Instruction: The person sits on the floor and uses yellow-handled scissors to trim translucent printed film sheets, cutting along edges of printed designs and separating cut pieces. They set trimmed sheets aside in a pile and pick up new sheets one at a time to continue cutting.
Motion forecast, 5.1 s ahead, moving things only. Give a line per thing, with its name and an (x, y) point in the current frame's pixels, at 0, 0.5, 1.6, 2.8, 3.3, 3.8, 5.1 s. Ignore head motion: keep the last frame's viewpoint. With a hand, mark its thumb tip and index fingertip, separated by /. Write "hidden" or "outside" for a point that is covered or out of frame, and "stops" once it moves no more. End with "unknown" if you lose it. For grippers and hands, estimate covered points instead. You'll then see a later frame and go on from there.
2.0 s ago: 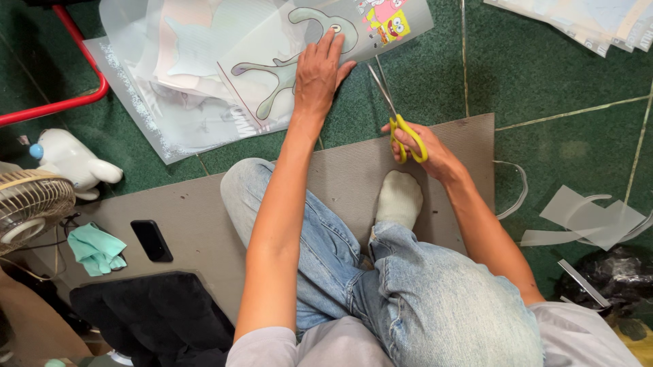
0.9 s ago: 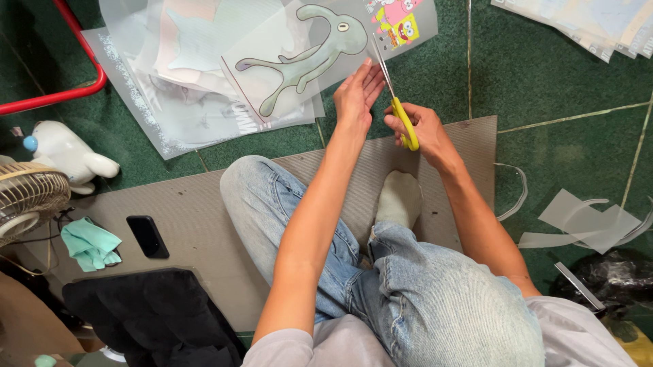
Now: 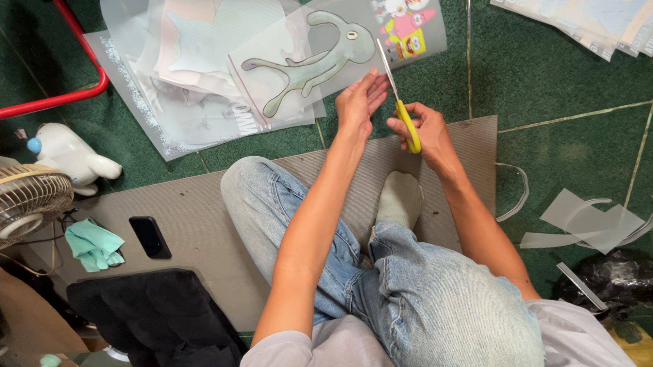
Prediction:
yellow-handled scissors: (400, 104) (404, 103) (414, 83) (485, 147) (461, 150) (413, 147) (407, 139)
film sheet with green Squidward figure: (308, 64) (314, 70) (340, 89) (430, 82) (303, 66) (300, 64) (317, 66)
small film piece with SpongeBob characters: (410, 29) (417, 31) (438, 52) stops
left hand: (375, 69)/(380, 71) (381, 80)/(384, 83) (402, 113)/(406, 116) (387, 107)/(403, 69) (329, 38)/(329, 15) (346, 110)/(358, 119) (377, 96)/(381, 95)
right hand: (389, 122)/(393, 116) (395, 119)/(395, 118) (402, 98)/(398, 89) (460, 155)/(468, 146) (440, 163)/(444, 153) (418, 158)/(401, 160) (398, 156)/(395, 145)

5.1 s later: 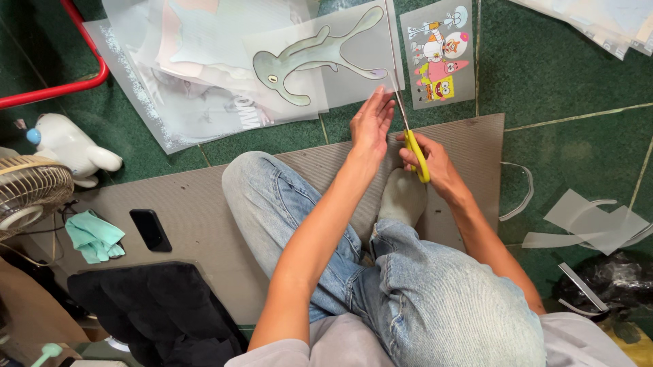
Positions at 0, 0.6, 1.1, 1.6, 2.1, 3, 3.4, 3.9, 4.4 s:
yellow-handled scissors: (409, 135) (409, 129) (408, 128) (409, 128) (410, 122) (411, 115) (410, 115) (407, 113) (407, 109)
film sheet with green Squidward figure: (318, 59) (325, 67) (325, 67) (326, 69) (329, 73) (334, 85) (338, 92) (332, 96) (332, 100)
left hand: (380, 90)/(384, 90) (387, 98)/(391, 97) (387, 100)/(391, 98) (387, 101)/(392, 100) (392, 107)/(395, 105) (394, 117)/(400, 119) (396, 124)/(403, 127) (393, 126)/(400, 130) (391, 133)/(394, 131)
right hand: (400, 152)/(397, 141) (398, 145)/(397, 136) (397, 147)/(397, 137) (397, 147)/(399, 140) (397, 141)/(396, 136) (398, 131)/(395, 132) stops

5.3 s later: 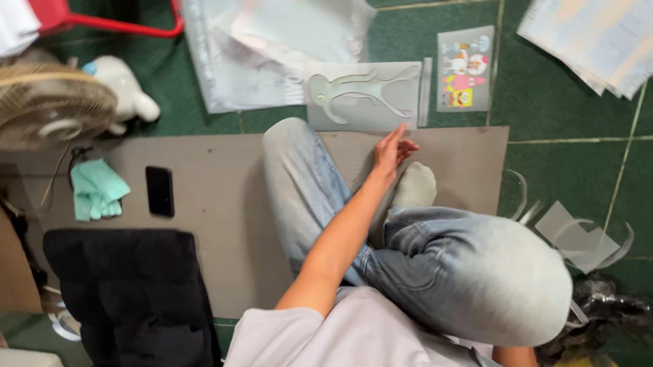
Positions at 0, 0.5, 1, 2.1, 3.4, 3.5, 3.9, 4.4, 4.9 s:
film sheet with green Squidward figure: (362, 96) (349, 86) outside (279, 43) stops
small film piece with SpongeBob characters: (464, 69) (464, 69) (464, 69) (464, 69) (462, 68) (465, 69) (427, 18) (270, 32) hidden
thin translucent film strip: (424, 92) (424, 92) (423, 75) (575, 256) hidden hidden hidden hidden hidden
left hand: (405, 120)/(411, 122) (382, 80)/(387, 94) outside (305, 108)/(302, 105) (339, 108)/(323, 114) (339, 108)/(324, 114) (341, 109)/(324, 116) (333, 107)/(316, 117) (318, 118)/(308, 124)
right hand: (490, 247)/(506, 247) (439, 129)/(437, 110) (421, 109)/(413, 97) (586, 270)/(592, 263) (457, 70)/(464, 11) (463, 70)/(470, 14) (430, 29)/(453, 5) (325, 62)/(296, 36) (429, 71)/(427, 49)

